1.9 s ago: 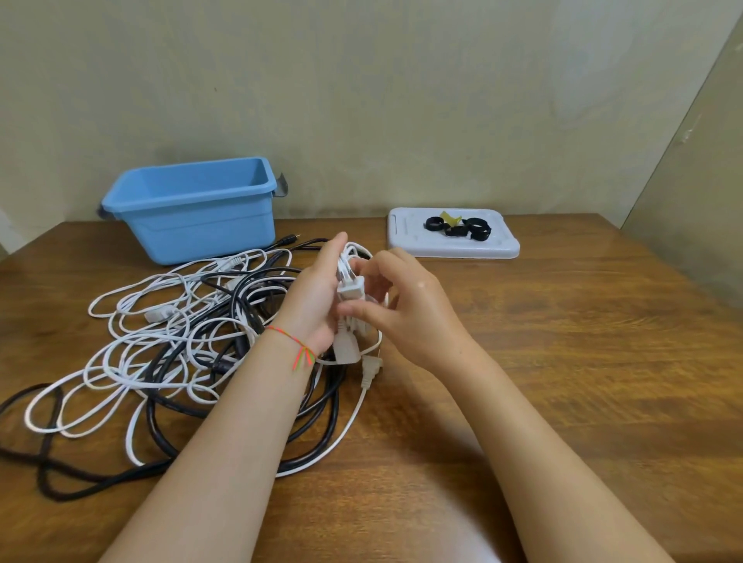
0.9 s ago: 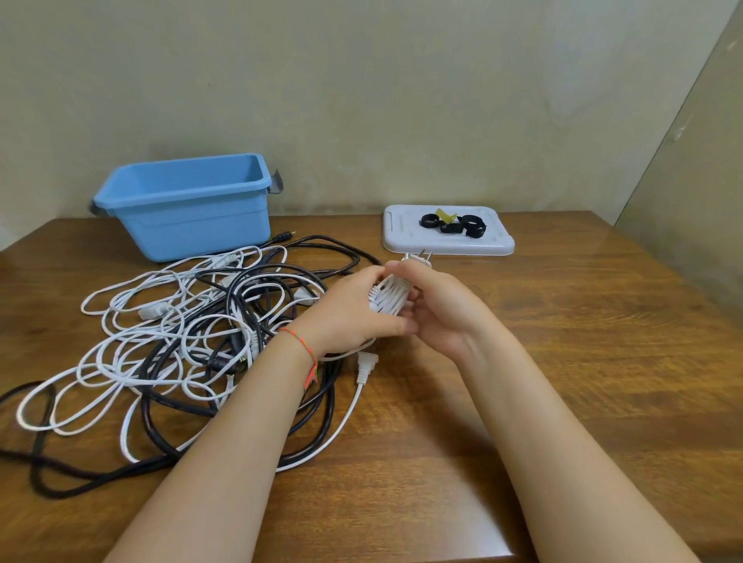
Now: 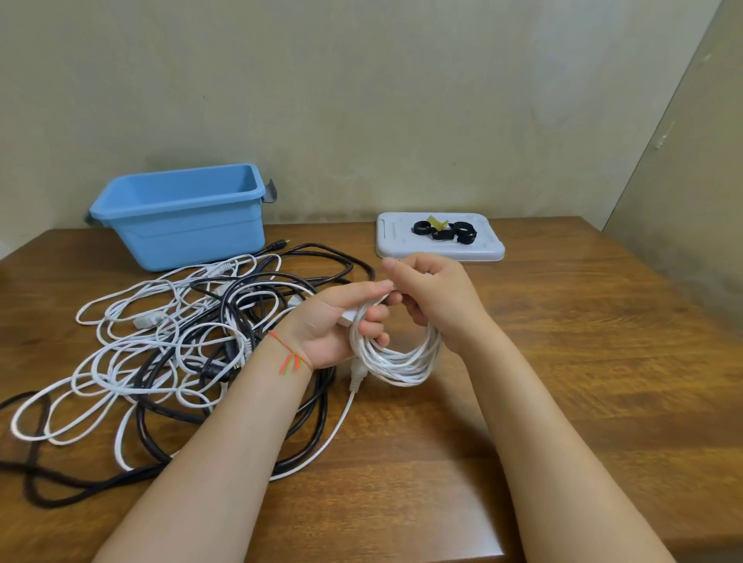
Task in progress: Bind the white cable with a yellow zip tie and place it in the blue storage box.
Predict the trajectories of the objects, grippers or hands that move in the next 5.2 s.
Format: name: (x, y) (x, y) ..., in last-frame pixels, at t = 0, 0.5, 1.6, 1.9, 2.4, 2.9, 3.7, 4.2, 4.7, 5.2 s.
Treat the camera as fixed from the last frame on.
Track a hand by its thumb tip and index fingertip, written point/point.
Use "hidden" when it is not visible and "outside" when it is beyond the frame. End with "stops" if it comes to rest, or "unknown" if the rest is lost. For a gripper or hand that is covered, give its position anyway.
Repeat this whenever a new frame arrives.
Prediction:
coiled white cable: (396, 346) (424, 308) (410, 280) (428, 320) (416, 340) (426, 344) (415, 337) (402, 338) (401, 332) (389, 322)
yellow cable tie: (438, 224) (438, 224) (447, 216) (451, 213) (459, 240) (442, 274) (419, 280) (403, 310) (403, 295) (384, 297)
left hand: (394, 288)/(395, 304) (415, 251)/(420, 256) (396, 246)/(395, 247) (423, 273)/(421, 281) (397, 277)/(406, 293) (443, 280)/(434, 287) (411, 277)/(414, 282) (377, 277)/(383, 293) (382, 273)/(387, 292) (361, 275)/(370, 287)
right hand: (382, 264)/(391, 288) (443, 259)/(452, 270) (443, 202)/(437, 206) (456, 226)/(439, 223) (470, 247)/(447, 248) (447, 257)/(433, 257) (428, 274)/(428, 283) (397, 308)/(394, 309) (411, 312)/(417, 279) (403, 292)/(395, 296)

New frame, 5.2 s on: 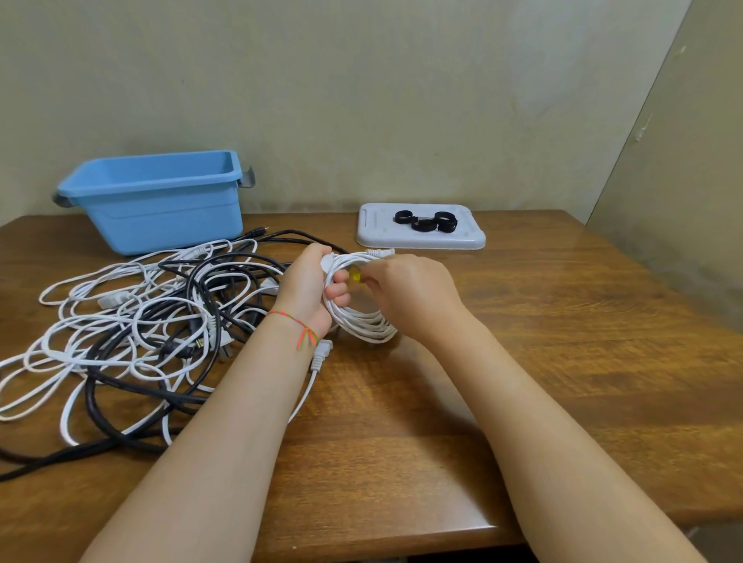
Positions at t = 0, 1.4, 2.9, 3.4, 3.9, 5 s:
coiled white cable: (360, 302) (377, 303) (378, 306) (384, 306) stops
yellow cable tie: (355, 276) (382, 251) (374, 250) (389, 261) (394, 265) (394, 246)
left hand: (333, 254)/(340, 265) (376, 256)/(379, 242) (362, 237)/(371, 236) (367, 244)/(387, 232) (384, 254)/(393, 238) (390, 248)/(387, 254)
right hand: (374, 271)/(367, 275) (369, 260)/(417, 253) (383, 249)/(383, 253) (387, 246)/(388, 255) (407, 248)/(394, 244) (406, 229)/(402, 223)

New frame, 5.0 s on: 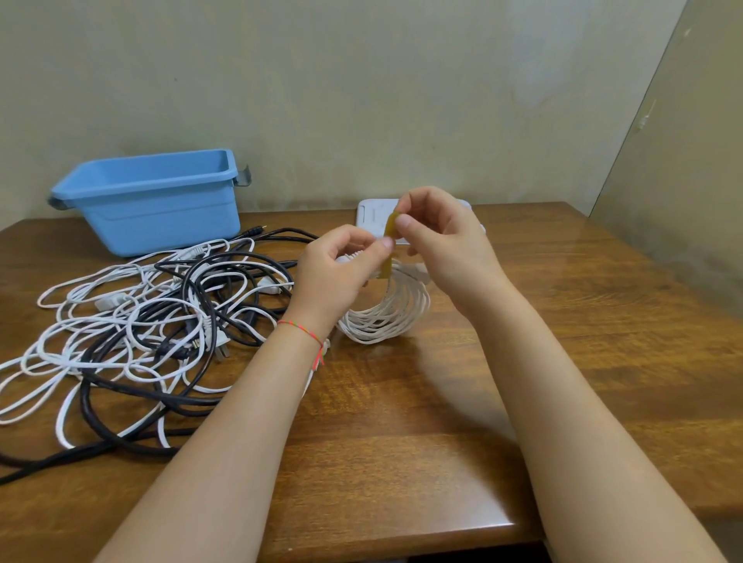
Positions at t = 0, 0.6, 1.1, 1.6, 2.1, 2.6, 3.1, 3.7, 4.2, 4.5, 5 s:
coiled white cable: (385, 304) (397, 319) (399, 303) (409, 312) (395, 308) (402, 304) (398, 292) (407, 307) (398, 312) (400, 312) (402, 304)
yellow cable tie: (389, 241) (412, 237) (399, 228) (403, 227) (396, 264) (397, 216) (401, 215) (403, 220) (399, 222) (406, 230) (408, 255)
left hand: (386, 243)/(383, 250) (415, 266)/(410, 260) (405, 252)/(408, 247) (408, 250)/(420, 260) (393, 252)/(399, 271) (401, 250)/(400, 247) (401, 249)/(396, 236) (397, 244)/(398, 242) (411, 244)/(400, 262) (409, 265)/(402, 260) (412, 283)/(397, 261)
right hand: (401, 224)/(397, 217) (422, 216)/(418, 211) (412, 211)/(409, 202) (410, 207)/(405, 202) (381, 237)/(387, 249) (395, 231)/(406, 237) (395, 223)/(404, 229) (405, 213)/(416, 228) (403, 213)/(412, 228) (400, 218)/(405, 226) (396, 244)/(407, 258)

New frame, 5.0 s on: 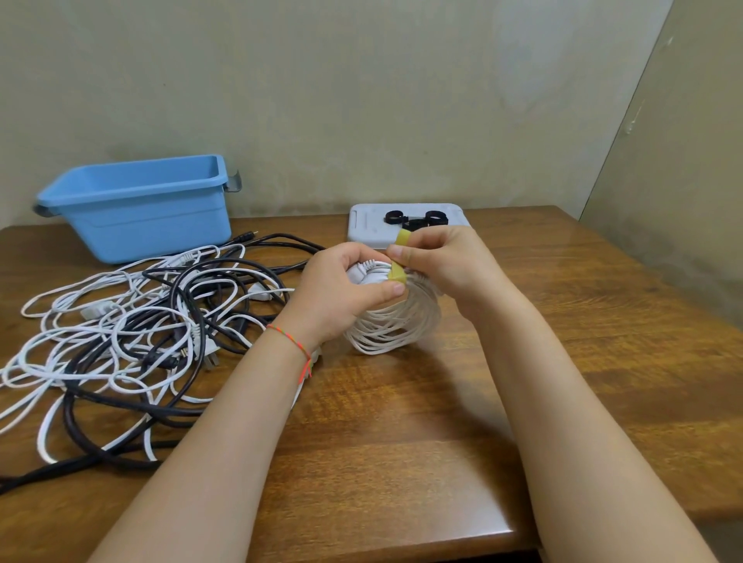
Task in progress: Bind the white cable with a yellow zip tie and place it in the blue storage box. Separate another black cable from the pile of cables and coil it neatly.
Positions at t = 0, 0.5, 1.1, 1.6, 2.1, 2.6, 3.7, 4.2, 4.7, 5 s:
coiled white cable: (392, 310) (395, 318) (384, 316) (363, 306) (366, 315) (376, 327) (257, 247) (208, 151) (161, 145) (131, 180)
yellow cable tie: (398, 261) (398, 290) (382, 281) (360, 268) (366, 275) (371, 281) (260, 201) (227, 124) (190, 136) (155, 161)
blue storage box: (139, 209) (139, 209) (139, 209) (139, 209) (139, 209) (139, 209) (139, 209) (132, 196) (141, 196) (141, 194)
left hand: (403, 289)/(387, 267) (407, 303)/(381, 283) (387, 289)/(365, 271) (358, 260)/(365, 266) (360, 265)/(367, 272) (366, 272)/(371, 272) (250, 196)/(248, 182) (125, 193)/(129, 190) (80, 185)/(91, 208) (102, 208)/(55, 173)
right hand: (387, 250)/(397, 264) (390, 275)/(392, 283) (394, 248)/(395, 280) (359, 276)/(364, 262) (366, 280)/(367, 275) (374, 284)/(380, 272) (254, 211)/(259, 194) (220, 130)/(242, 137) (178, 137)/(197, 148) (154, 166)/(169, 169)

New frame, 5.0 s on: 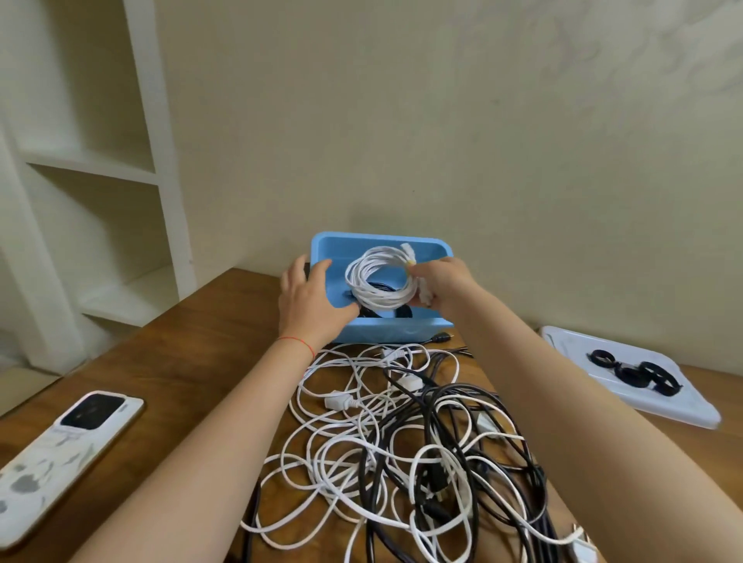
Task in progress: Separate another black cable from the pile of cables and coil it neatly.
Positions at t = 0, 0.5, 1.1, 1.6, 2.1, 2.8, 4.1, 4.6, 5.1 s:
coiled white cable: (382, 277) (355, 298) hidden hidden hidden hidden hidden hidden hidden
thick black cable: hidden hidden hidden (460, 403) (658, 412) (723, 491) (530, 306) (624, 270) (706, 326)
left hand: (357, 300)/(328, 260) (357, 309)/(327, 267) (359, 292)/(355, 277) (463, 418)/(460, 398) (675, 448)/(653, 422) (628, 485)/(636, 459) (485, 387)/(487, 390) (573, 359)/(574, 363) (668, 397)/(653, 442)
right hand: (408, 271)/(416, 274) (385, 294)/(388, 296) (427, 278)/(409, 284) (475, 394)/(459, 390) (715, 333)/(716, 330) outside (566, 378)/(564, 385) (634, 309)/(622, 315) (702, 345)/(684, 359)

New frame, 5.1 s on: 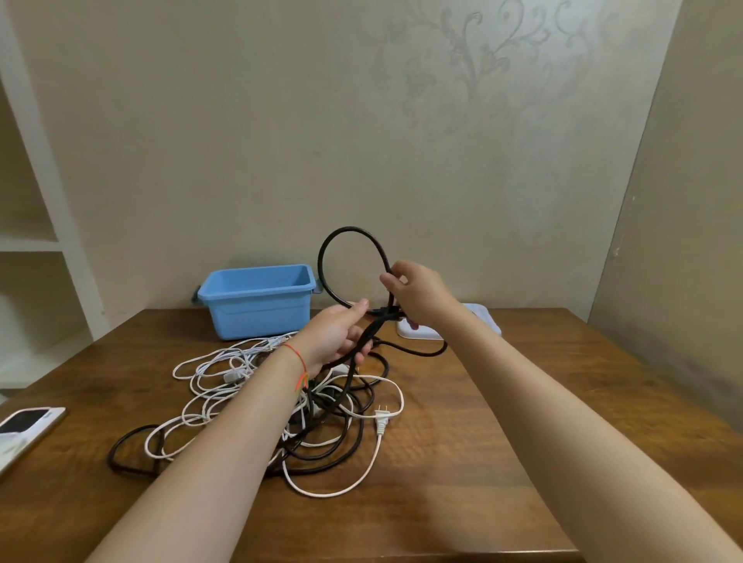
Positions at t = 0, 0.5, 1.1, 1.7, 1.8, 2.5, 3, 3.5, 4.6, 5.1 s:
thick black cable: (383, 261) (408, 271) (358, 288) (374, 254) (380, 255) (392, 292) (408, 284) (433, 302) (513, 351) (467, 286)
left hand: (369, 299)/(373, 326) (388, 263)/(389, 306) (312, 268)/(303, 283) (345, 301)/(329, 316) (321, 314)/(312, 341) (372, 299)/(365, 309) (355, 302)/(340, 328) (399, 304)/(392, 316) (411, 352)/(395, 335) (323, 322)/(327, 327)
right hand: (386, 271)/(391, 282) (393, 269)/(402, 289) (400, 311)/(407, 338) (414, 255)/(408, 270) (446, 250)/(434, 257) (401, 293)/(398, 260) (464, 297)/(469, 313) (457, 282)/(475, 312) (410, 337)/(420, 353) (501, 293)/(488, 296)

